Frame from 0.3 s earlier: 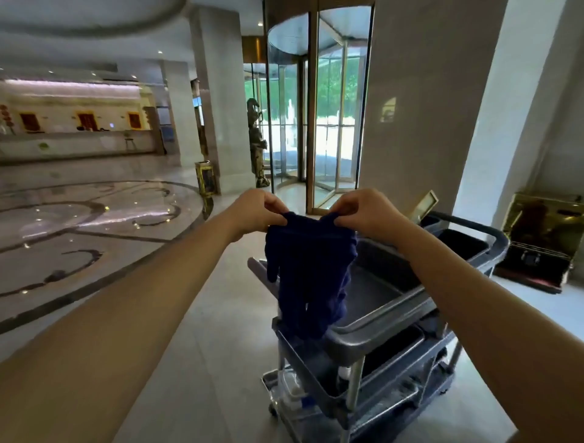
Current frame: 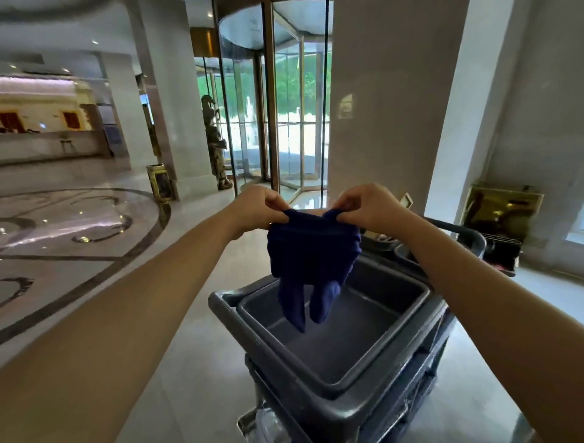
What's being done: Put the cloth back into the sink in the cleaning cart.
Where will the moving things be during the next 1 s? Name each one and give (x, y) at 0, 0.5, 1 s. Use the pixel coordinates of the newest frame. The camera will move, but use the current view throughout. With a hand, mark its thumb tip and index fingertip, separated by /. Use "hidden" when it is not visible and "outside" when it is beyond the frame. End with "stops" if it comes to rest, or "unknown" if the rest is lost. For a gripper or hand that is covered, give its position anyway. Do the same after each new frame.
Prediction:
dark blue cloth: (312, 258) (323, 262) (320, 305)
left hand: (287, 219)/(291, 214) (314, 237)/(318, 236) (317, 282)/(322, 283)
right hand: (338, 218)/(329, 211) (347, 245)/(343, 241) (346, 300)/(344, 297)

